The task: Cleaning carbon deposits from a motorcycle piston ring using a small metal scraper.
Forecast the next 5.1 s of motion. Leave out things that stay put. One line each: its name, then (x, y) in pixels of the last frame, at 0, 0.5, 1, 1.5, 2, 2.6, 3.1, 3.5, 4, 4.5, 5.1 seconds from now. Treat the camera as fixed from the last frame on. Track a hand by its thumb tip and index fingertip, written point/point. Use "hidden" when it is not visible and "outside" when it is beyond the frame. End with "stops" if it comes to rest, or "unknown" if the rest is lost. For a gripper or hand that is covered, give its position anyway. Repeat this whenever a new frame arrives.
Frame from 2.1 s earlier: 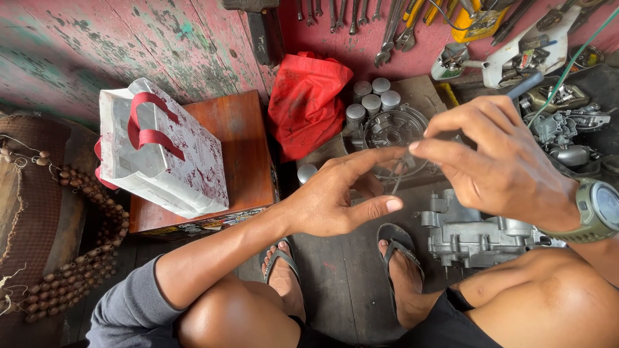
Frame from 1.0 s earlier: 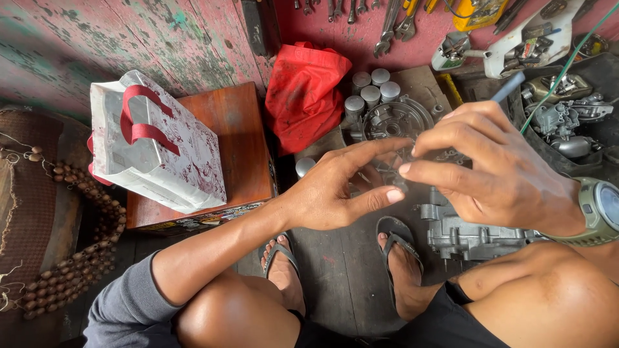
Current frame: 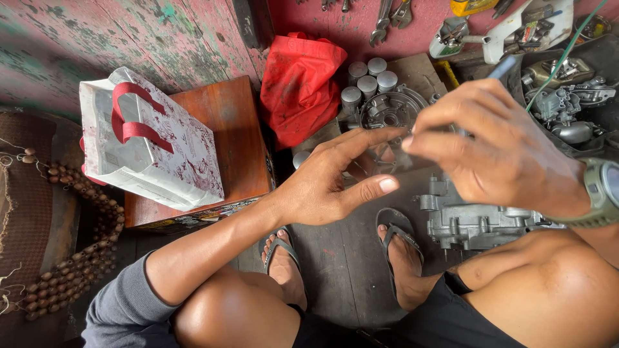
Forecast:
small scraper with blue-gray handle: (499, 72) (509, 64) (519, 57) (527, 56) (527, 57) (527, 62) (525, 69) (529, 62) (528, 67) (525, 68) (515, 75)
right hand: (428, 145)/(411, 142) (429, 140)/(412, 134) (432, 130)/(416, 127) (436, 130)/(417, 128) (435, 130)/(418, 127) (434, 134)/(418, 133) (434, 142)/(415, 140) (437, 134)/(418, 132) (435, 134)/(419, 134) (438, 145)/(414, 143) (430, 153)/(407, 153)

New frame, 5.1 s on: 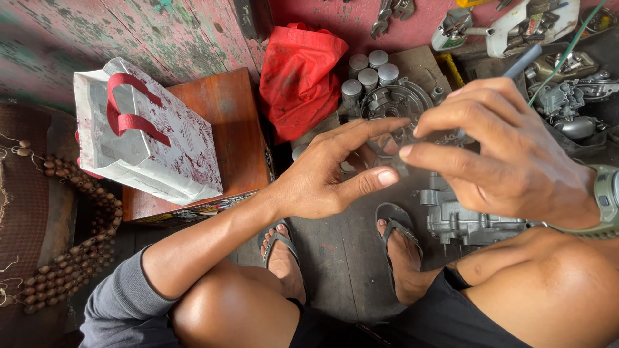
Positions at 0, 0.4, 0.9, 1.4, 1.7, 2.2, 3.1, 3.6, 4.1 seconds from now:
right hand: (432, 146)/(410, 146) (435, 144)/(413, 143) (433, 150)/(411, 147) (435, 145)/(415, 143) (436, 138)/(422, 135) (437, 143)/(414, 142) (435, 143)/(417, 141) (437, 146)/(415, 144) (433, 146)/(413, 145)

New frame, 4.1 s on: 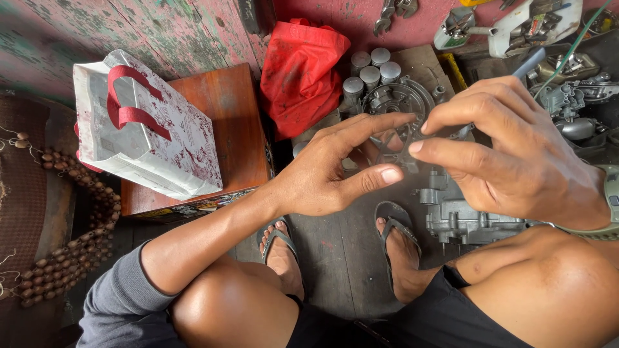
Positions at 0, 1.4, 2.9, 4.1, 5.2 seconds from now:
small scraper with blue-gray handle: (528, 66) (524, 69) (532, 57) (521, 69) (542, 60)
right hand: (438, 144)/(419, 142) (434, 143)/(419, 140) (437, 124)/(426, 120) (434, 139)/(416, 140) (446, 124)/(430, 120)

